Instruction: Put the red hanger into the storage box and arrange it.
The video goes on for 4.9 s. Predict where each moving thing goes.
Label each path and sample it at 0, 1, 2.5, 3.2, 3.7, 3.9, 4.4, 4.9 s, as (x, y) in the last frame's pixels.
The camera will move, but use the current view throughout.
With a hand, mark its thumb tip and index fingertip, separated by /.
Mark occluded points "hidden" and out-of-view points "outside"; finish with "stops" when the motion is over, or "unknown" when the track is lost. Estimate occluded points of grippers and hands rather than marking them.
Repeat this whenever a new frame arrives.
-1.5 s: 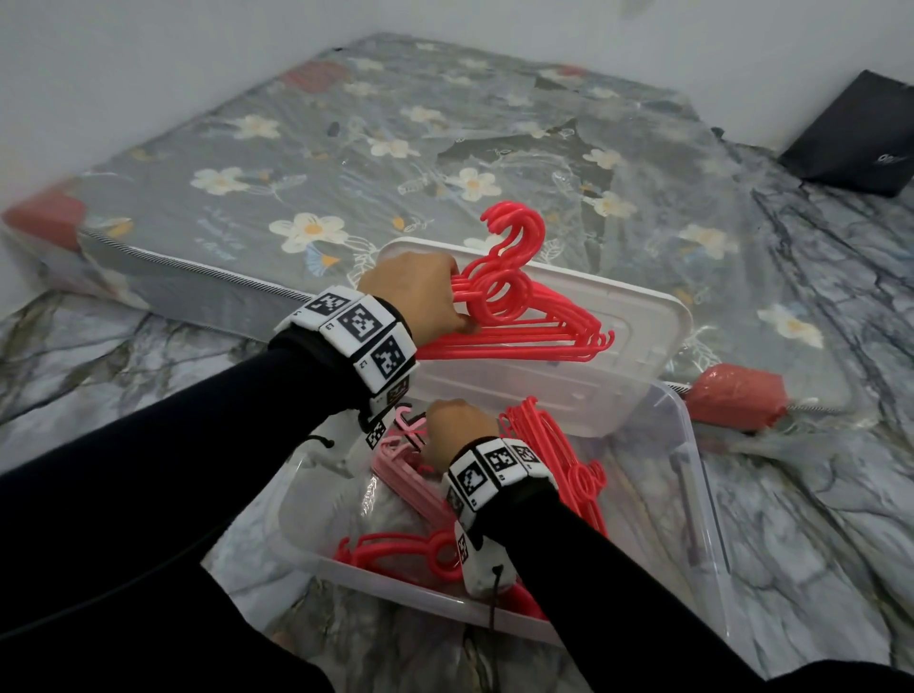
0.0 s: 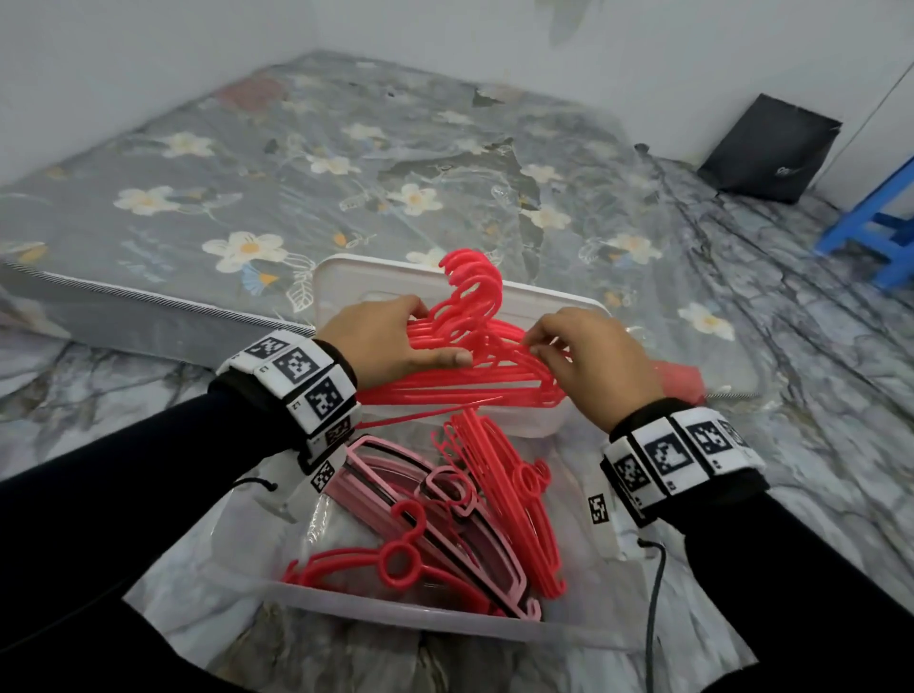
bunch of red hangers: (468, 350) (450, 327) (449, 328) (439, 282) (439, 303) (440, 313) (442, 333) (442, 339)
single red hanger: hidden hidden (422, 437) (434, 430) (438, 446) (430, 443) (426, 455) (449, 451)
stack of thin red hangers: (511, 494) (511, 494) (511, 494) (511, 494) (476, 503) (481, 512) (496, 516) (493, 496)
left hand: (472, 357)/(432, 320) (412, 328)/(403, 297) (414, 325)/(401, 298) (397, 288)/(384, 252) (410, 314)/(385, 274) (427, 348)/(389, 283) (434, 350)/(391, 304) (432, 355)/(392, 308)
right hand: (537, 345)/(525, 346) (448, 519)/(442, 507) (460, 438)/(450, 419) (460, 415)/(454, 391) (473, 425)/(464, 404) (455, 428)/(460, 417) (458, 444)/(443, 427) (492, 457)/(489, 445)

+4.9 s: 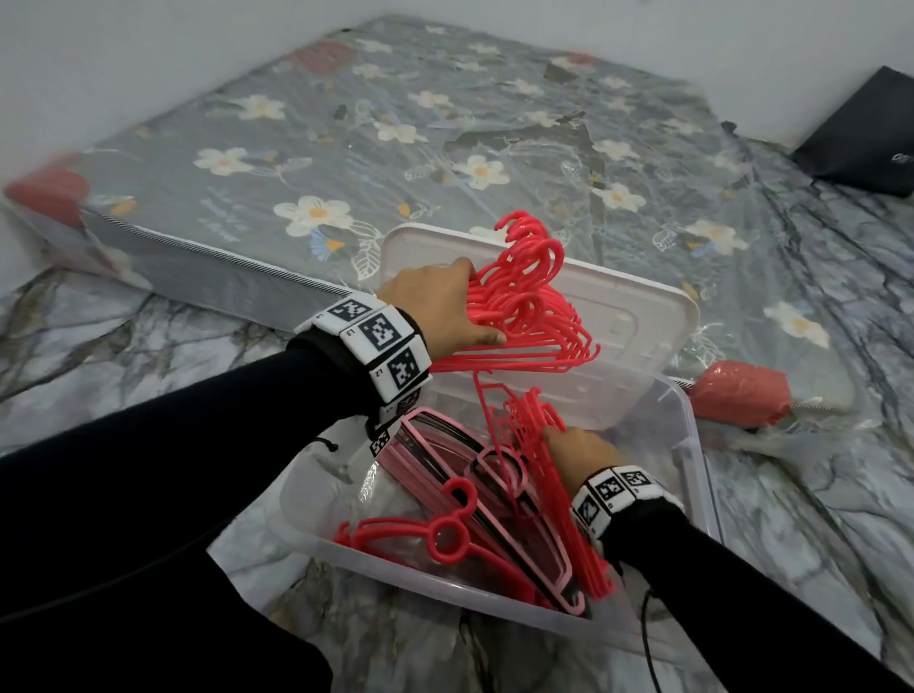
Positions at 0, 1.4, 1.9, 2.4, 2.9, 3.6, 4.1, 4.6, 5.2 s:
bunch of red hangers: (517, 319) (520, 321) (522, 332) (516, 305) (491, 291) (549, 338) (547, 368) (528, 377) (528, 387)
single red hanger: (506, 436) (512, 401) (544, 407) (546, 382) (583, 392) (556, 351) hidden hidden hidden
stack of thin red hangers: (557, 489) (577, 495) stops
left hand: (506, 335)/(466, 283) (512, 333)/(472, 284) (511, 365)/(476, 297) (509, 333)/(463, 273) (492, 302)/(442, 257) (524, 345)/(510, 299) (516, 364)/(523, 328) (488, 364)/(490, 357) (465, 370)/(469, 369)
right hand: (552, 447)/(548, 434) (560, 399)/(559, 401) (589, 370)/(571, 368) (574, 367)/(580, 375) (602, 372)/(606, 378) (572, 317)/(594, 302) (572, 367)/(564, 327) (568, 370)/(551, 356) (559, 382)/(547, 365)

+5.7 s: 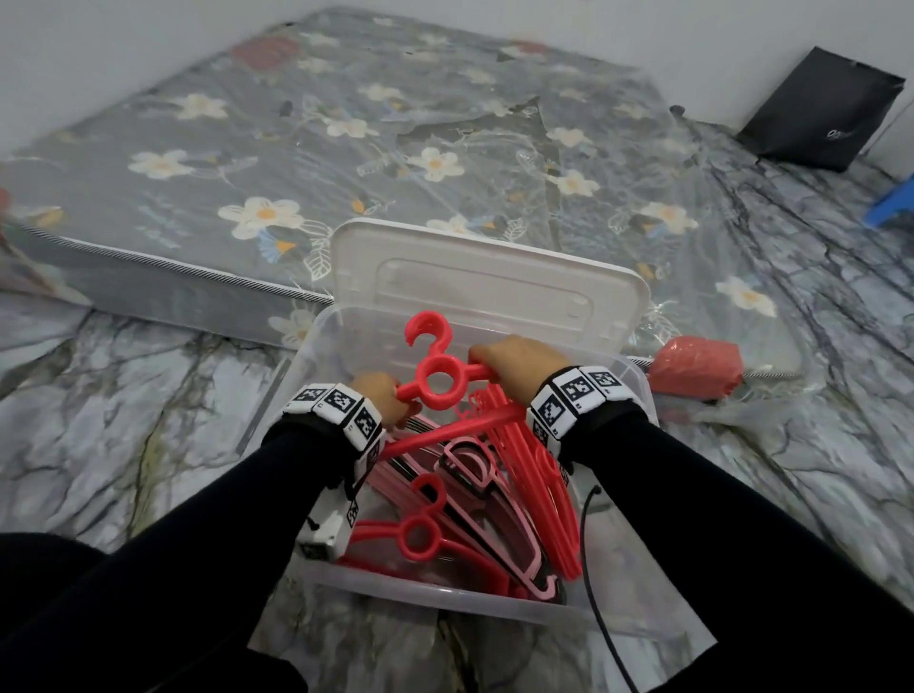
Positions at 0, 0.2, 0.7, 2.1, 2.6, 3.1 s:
bunch of red hangers: (444, 397) (424, 381) (410, 404) (411, 426) (398, 415) (383, 402)
stack of thin red hangers: (538, 483) (538, 483) (538, 483) (525, 443) hidden hidden
left hand: (412, 403)/(403, 413) (384, 384)/(381, 393) (366, 410)/(368, 416) (374, 443)/(370, 447) unknown
right hand: (492, 379)/(480, 373) (465, 358)/(455, 335) (482, 487)/(487, 476) (504, 487)/(501, 484) unknown

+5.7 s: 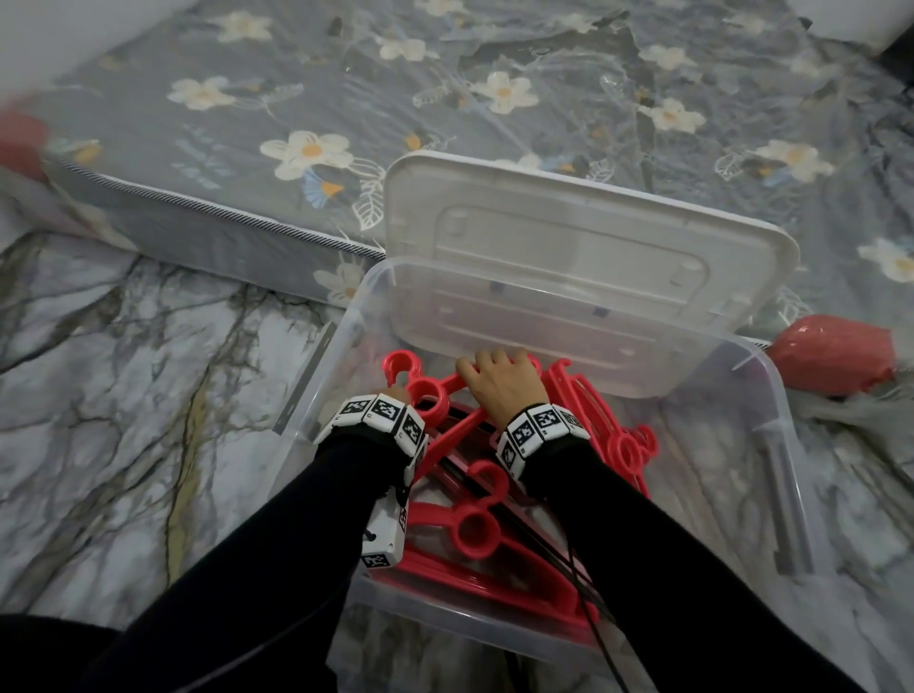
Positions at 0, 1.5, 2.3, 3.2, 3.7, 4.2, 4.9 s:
bunch of red hangers: (434, 412) (421, 412) (415, 409) (417, 403) (430, 417) (430, 420) (451, 410)
left hand: (412, 427)/(403, 410) (506, 421)/(487, 366) (497, 414)/(482, 364) (516, 396)/(497, 365) (538, 390)/(527, 391) (569, 429)/(556, 427) (423, 441)/(415, 369)
right hand: (489, 391)/(473, 356) (547, 411)/(585, 391) (541, 408)/(580, 388) (524, 406)/(587, 386) (600, 522)/(618, 495) (591, 487)/(619, 478) (485, 460)/(484, 459)

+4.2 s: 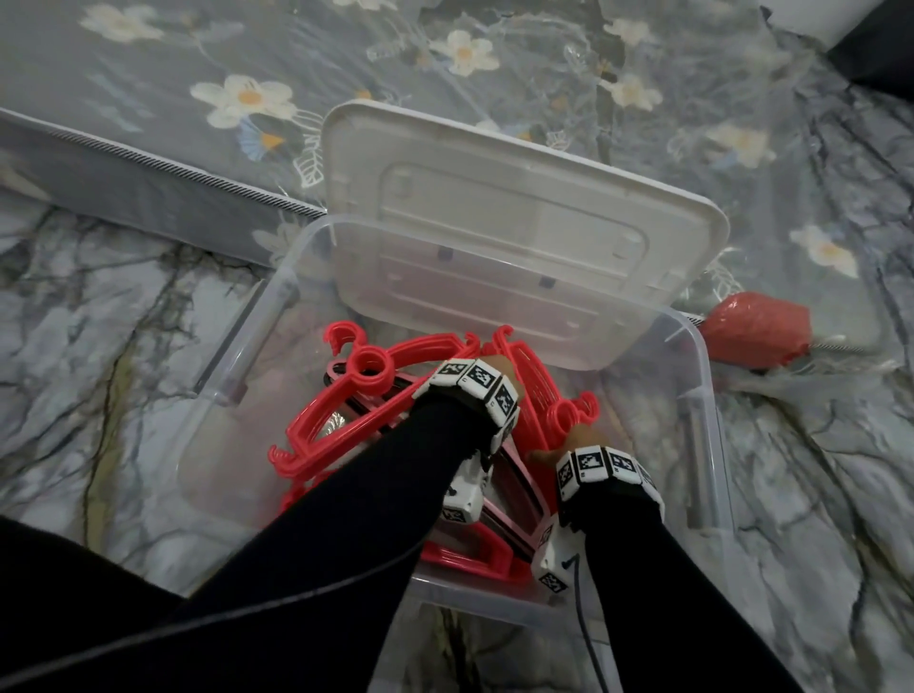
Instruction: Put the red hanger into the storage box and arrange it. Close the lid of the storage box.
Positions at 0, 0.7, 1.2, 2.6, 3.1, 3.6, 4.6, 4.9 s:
bunch of red hangers: (374, 389) (396, 378) (405, 373) (380, 380) (380, 380) (380, 380) hidden hidden
stack of pink and black hangers: (507, 486) (450, 468) (444, 469) (466, 452) (466, 452) (466, 452) hidden hidden
white storage box lid: (514, 236) (514, 236) (514, 236) (503, 241) (503, 236) (503, 229) (473, 397) (475, 406)
left hand: (512, 398)/(500, 397) (362, 408)/(357, 336) (378, 403)/(382, 326) (330, 89)/(270, 113) unknown
right hand: (530, 453)/(557, 445) (427, 427)/(427, 426) (422, 424)/(425, 421) (703, 190)/(711, 234) unknown

